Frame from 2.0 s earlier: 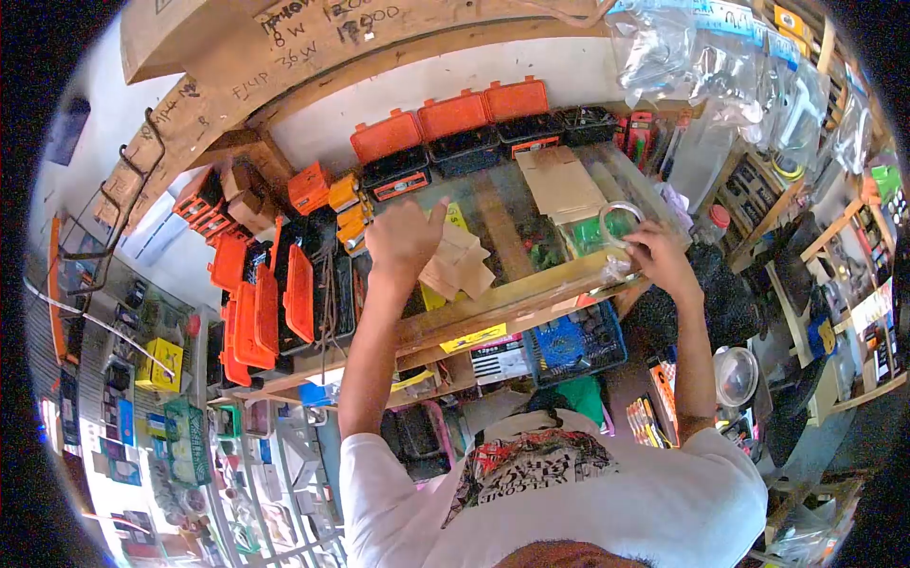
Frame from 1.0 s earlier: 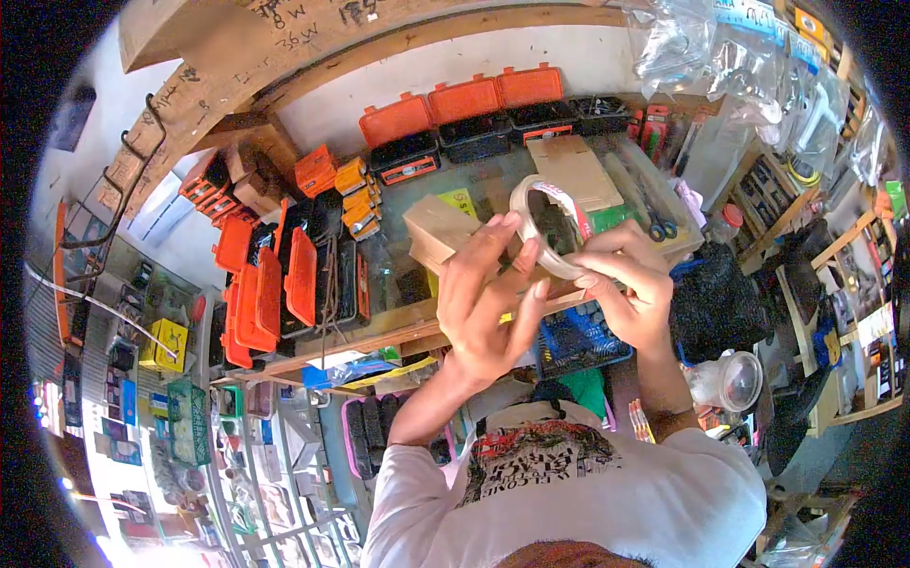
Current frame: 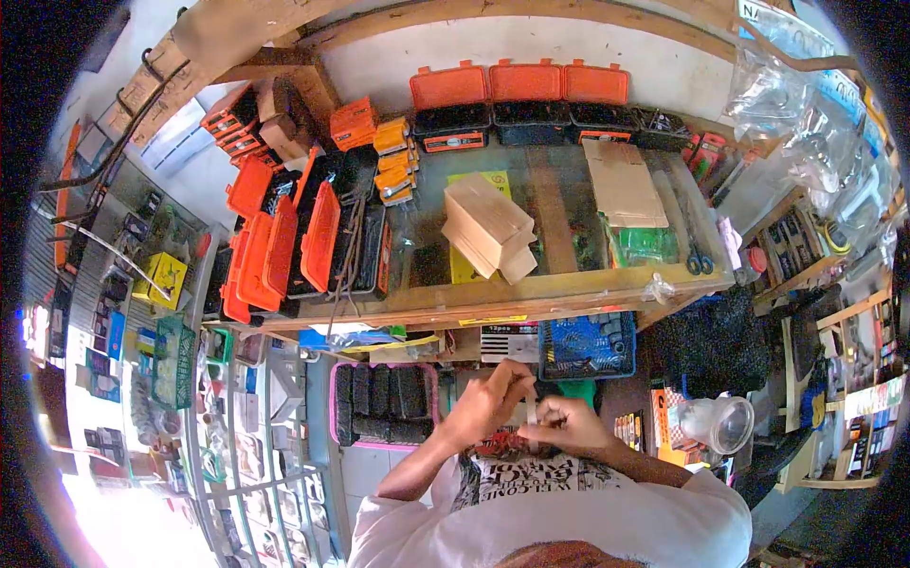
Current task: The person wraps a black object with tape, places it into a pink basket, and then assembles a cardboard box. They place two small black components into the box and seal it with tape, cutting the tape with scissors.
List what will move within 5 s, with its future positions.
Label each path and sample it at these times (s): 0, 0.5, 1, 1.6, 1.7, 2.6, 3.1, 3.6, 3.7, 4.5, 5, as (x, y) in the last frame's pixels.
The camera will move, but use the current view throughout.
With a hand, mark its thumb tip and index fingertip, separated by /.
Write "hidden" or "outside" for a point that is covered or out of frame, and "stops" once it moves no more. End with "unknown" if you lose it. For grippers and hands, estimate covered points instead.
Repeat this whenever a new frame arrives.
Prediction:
roll of clear tape: (530, 412) (536, 439) (530, 455) (547, 488) (553, 497) outside outside stops
black-handled scissors: (695, 253) (695, 253) (701, 248) (730, 252) (731, 256) (639, 539) (644, 562) outside (624, 567) (629, 563) (717, 342)
left hand: (527, 386)/(521, 374) (528, 401)/(522, 392) (523, 430)/(518, 412) (546, 461)/(539, 450) (552, 470)/(544, 459) (581, 552)/(575, 547) (596, 560)/(590, 554) (593, 562)/(584, 561) (593, 561)/(586, 558) outside/(575, 553) (593, 567)/(581, 559)
right hand: (526, 433)/(533, 426) (695, 275)/(701, 266) (701, 253)/(710, 245) (723, 260)/(726, 243) (733, 266)/(739, 247) (658, 549)/(641, 532) outside/(654, 557) outside/(631, 562) outside/(633, 563) outside/(636, 560) (717, 363)/(724, 356)

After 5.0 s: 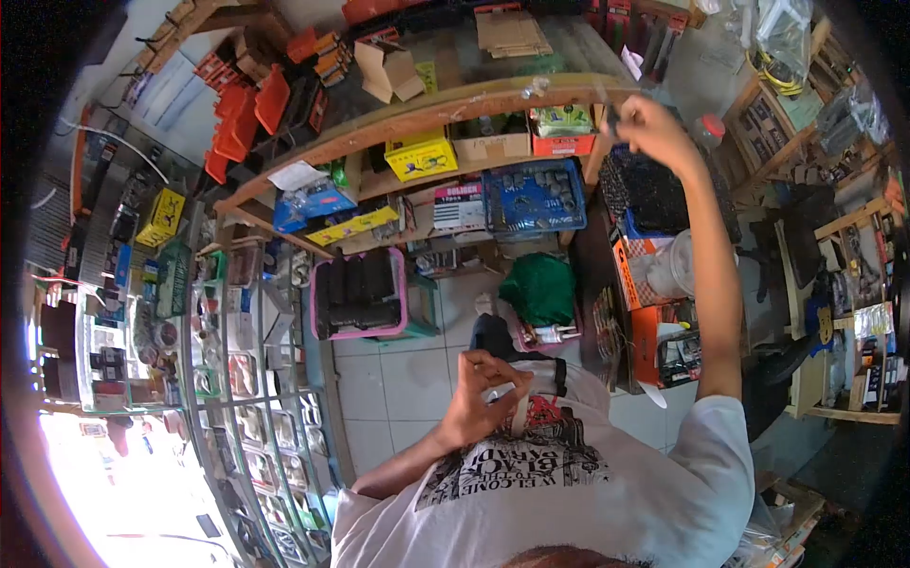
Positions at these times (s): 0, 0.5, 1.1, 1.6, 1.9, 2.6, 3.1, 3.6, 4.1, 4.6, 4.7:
roll of clear tape: (519, 413) (505, 383) (453, 267) (501, 113) (550, 35) (546, 43) stops
black-handled scissors: (610, 116) (579, 69) (573, 66) stops
left hand: (521, 392)/(495, 365) (506, 362)/(480, 342) (442, 254)/(414, 242) (452, 139)/(414, 113) (412, 113)/(379, 92) (383, 68)/(335, 56) (380, 70)/(345, 50) (379, 70)/(360, 50) (383, 66)/(373, 45) (383, 70)/(372, 51) (384, 71)/(373, 52)
right hand: (608, 128)/(621, 126) (584, 75)/(595, 74) (467, 297)/(465, 279) (521, 141)/(510, 129) (563, 52)/(553, 40) (376, 34)/(370, 21) (377, 42)/(375, 41) (378, 45)/(389, 42) stops

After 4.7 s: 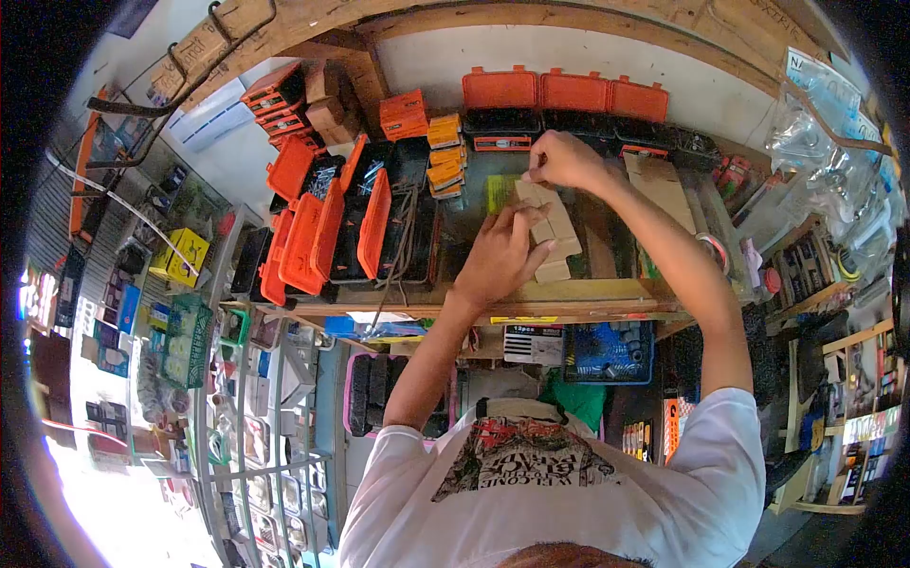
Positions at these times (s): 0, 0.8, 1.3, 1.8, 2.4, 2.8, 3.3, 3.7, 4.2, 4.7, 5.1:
left hand: (550, 245)/(540, 209) (552, 247)/(534, 216) (550, 247)/(535, 216) (551, 249)/(535, 215) (549, 250)/(533, 214) (549, 251)/(533, 214) (549, 252)/(534, 213) (548, 251)/(533, 210) (548, 253)/(534, 205) (544, 259)/(544, 219) (544, 258)/(548, 230)
right hand: (527, 177)/(540, 170) (545, 202)/(543, 195) (541, 198)/(542, 192) (560, 226)/(552, 180) (558, 226)/(564, 203) (552, 228)/(556, 187) (563, 227)/(574, 191) (552, 223)/(559, 196) (570, 225)/(586, 211) (560, 235)/(577, 214) (560, 240)/(576, 220)

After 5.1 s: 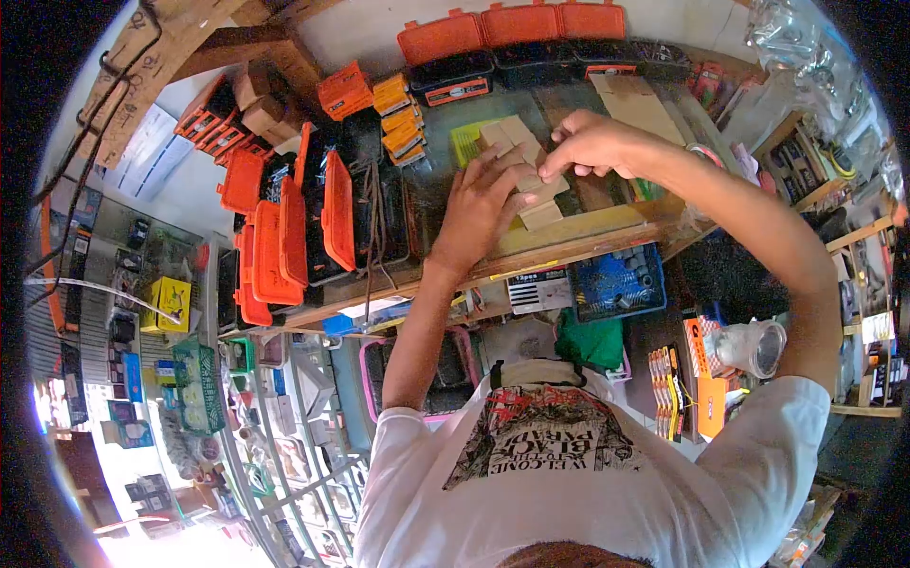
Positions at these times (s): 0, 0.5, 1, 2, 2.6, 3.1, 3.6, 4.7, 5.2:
small cardboard box: (525, 170) (523, 170) (521, 170) (519, 168) (506, 150) (535, 154) (547, 161) stops
left hand: (531, 200)/(528, 169) (531, 200)/(526, 179) (530, 201)/(526, 180) (529, 202)/(527, 177) (543, 198)/(526, 165) (526, 206)/(505, 180) (531, 214)/(531, 184) (569, 413)/(564, 402) (506, 473)/(505, 471)
right hand: (544, 178)/(556, 152) (546, 178)/(564, 161) (552, 181)/(559, 166) (558, 189)/(550, 178) (548, 163)/(529, 166) (591, 174)/(553, 118) (669, 212)/(672, 163) (652, 341)/(654, 331) (621, 295)/(628, 288)

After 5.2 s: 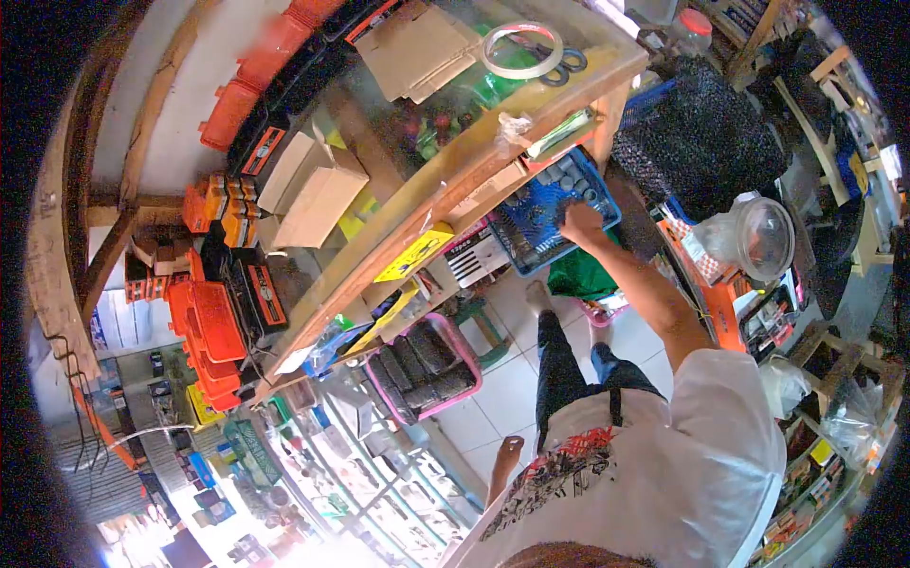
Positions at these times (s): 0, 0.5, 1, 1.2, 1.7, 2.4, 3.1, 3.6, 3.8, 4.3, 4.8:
small cardboard box: (310, 192) (310, 192) (310, 192) (310, 192) (310, 192) (310, 210) (321, 210) (318, 223) (306, 211) (296, 210) (299, 216)
small dark gray component: hidden hidden (480, 155) (276, 226) (243, 226) (286, 229) (298, 225) (283, 239) (282, 238) (285, 231) (289, 233)
small dark gray component: hidden hidden (512, 185) (314, 242) (233, 172) (294, 209) (308, 204) (304, 221) (304, 212) (292, 219) (278, 228)
left hand: (521, 441)/(520, 439) (523, 442)/(523, 436) (429, 378)/(427, 363) (283, 340)/(278, 297) (251, 245)/(234, 227) (289, 249)/(271, 221) (312, 257)/(289, 223) (315, 249)/(273, 225) (311, 240)/(264, 218) (305, 234)/(261, 214) (320, 241)/(268, 223)
right hand: (565, 224)/(572, 212) (575, 202)/(584, 198) (510, 178)/(487, 165) (308, 268)/(301, 234) (230, 189)/(224, 165) (308, 226)/(282, 197) (323, 209)/(315, 202) (317, 207)/(314, 203) (321, 211)/(314, 207) (282, 215)/(281, 208) (279, 207)/(269, 201)

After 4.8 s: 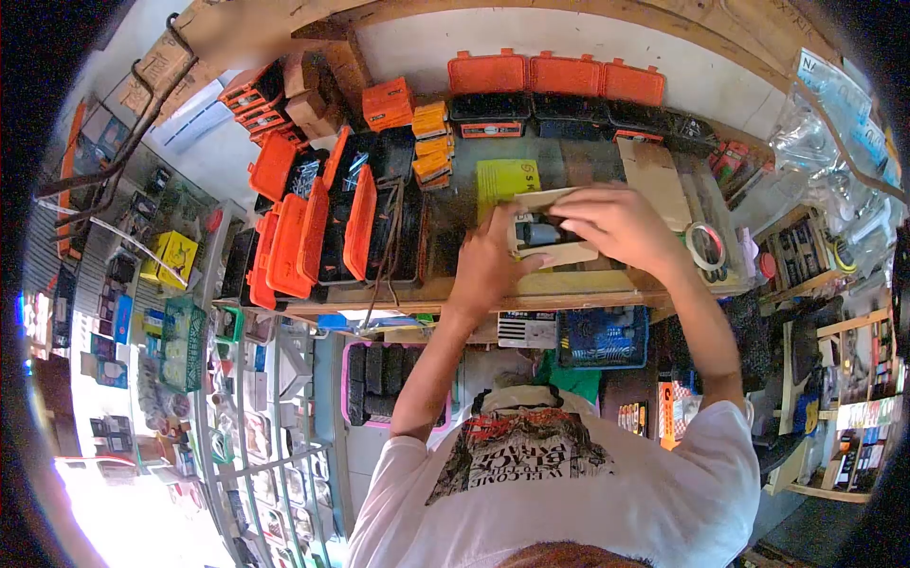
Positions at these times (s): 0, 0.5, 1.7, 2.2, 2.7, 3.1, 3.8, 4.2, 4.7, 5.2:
roll of clear tape: (705, 247) (705, 247) (705, 247) (705, 247) (705, 247) (705, 247) (705, 247) (704, 246) (709, 290) (688, 329)
small cardboard box: (549, 230) (556, 216) (558, 210) (567, 211) (563, 218) (564, 219) (570, 218) (578, 220) (604, 243) (604, 243)
small dark gray component: (550, 230) (575, 221) hidden hidden hidden hidden hidden hidden hidden hidden
left hand: (547, 260)/(515, 207) (550, 252)/(490, 199) (543, 239)/(541, 226) (563, 227)/(550, 176) (551, 221)/(551, 190) (552, 230)/(554, 198) (555, 234)/(555, 191) (583, 230)/(571, 178) (665, 310)/(669, 261) (668, 354)/(672, 331)
right hand: (574, 223)/(564, 208) (587, 261)/(602, 204) (583, 241)/(579, 231) (599, 188)/(605, 154) (577, 229)/(573, 196) (578, 234)/(574, 195) (606, 241)/(623, 199) (707, 274)/(713, 262) (712, 334)/(716, 326) (684, 369)/(689, 363)

